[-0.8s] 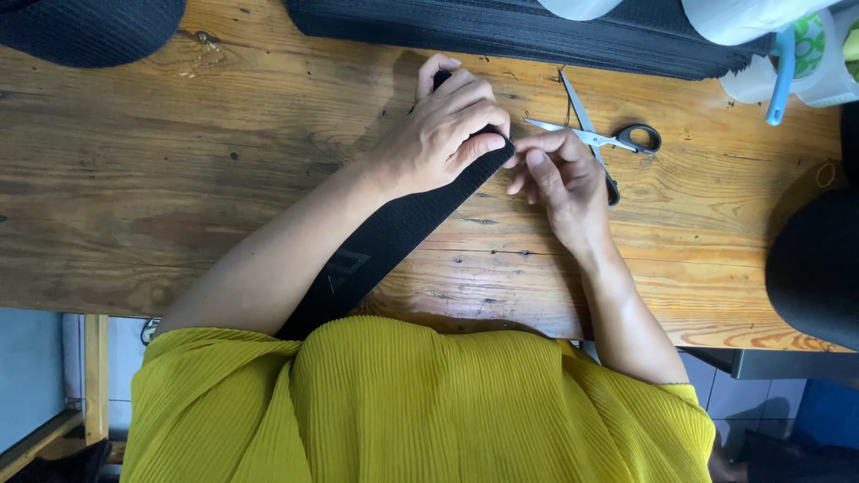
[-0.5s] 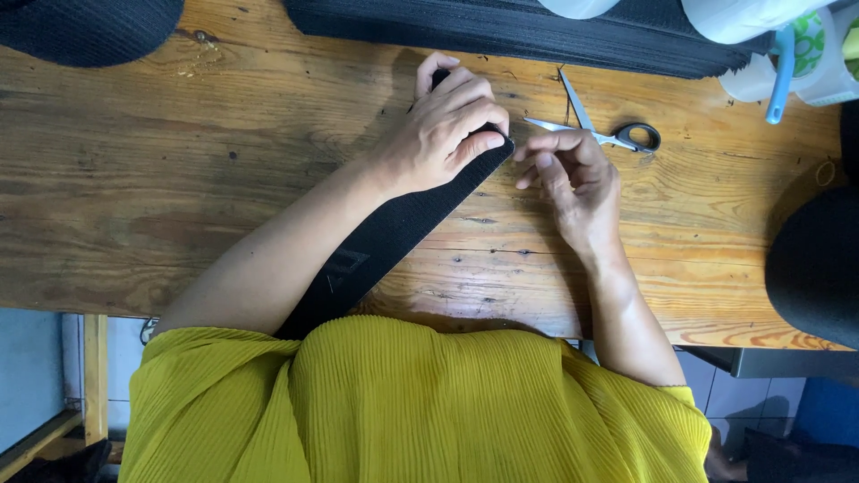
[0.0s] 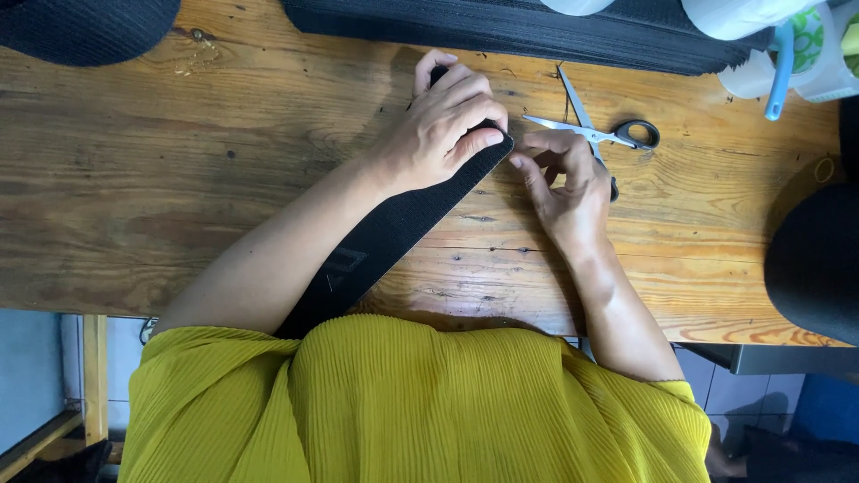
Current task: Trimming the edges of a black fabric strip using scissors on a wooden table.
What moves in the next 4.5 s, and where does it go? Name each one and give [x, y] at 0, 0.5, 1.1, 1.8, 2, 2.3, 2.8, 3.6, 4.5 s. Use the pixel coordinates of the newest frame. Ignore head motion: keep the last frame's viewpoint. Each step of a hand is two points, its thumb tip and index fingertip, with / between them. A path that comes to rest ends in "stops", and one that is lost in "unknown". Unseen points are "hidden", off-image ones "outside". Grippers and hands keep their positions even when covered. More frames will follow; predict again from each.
black-handled scissors: [591, 134] [591, 134] [591, 134] [591, 134] [591, 134] [592, 133] [606, 136] [564, 171] [519, 155]
right hand: [514, 157]/[534, 143] [523, 147]/[525, 142] [518, 143]/[516, 145] [528, 139]/[521, 137] [588, 136]/[588, 129] [603, 174]/[627, 140] [620, 167]/[632, 160] [552, 216]/[558, 191] [508, 214]/[554, 184]

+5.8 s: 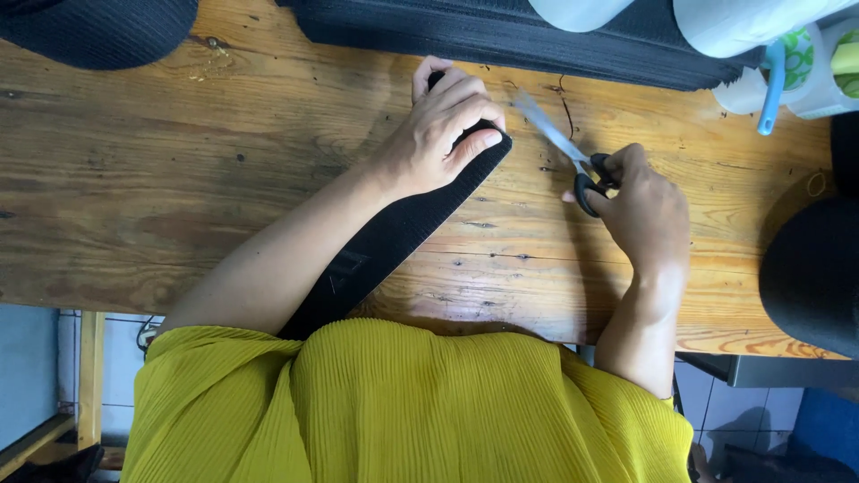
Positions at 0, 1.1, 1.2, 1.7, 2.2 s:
black-handled scissors: [574, 154] [551, 155] stops
left hand: [498, 136]/[495, 134] [499, 143]/[525, 93] [499, 119]/[506, 51] [465, 103]/[431, 120] [505, 146]/[495, 105]
right hand: [566, 194]/[618, 173] [512, 156]/[508, 156] [513, 153]/[510, 160] [528, 146]/[525, 159] [552, 135]/[545, 154]

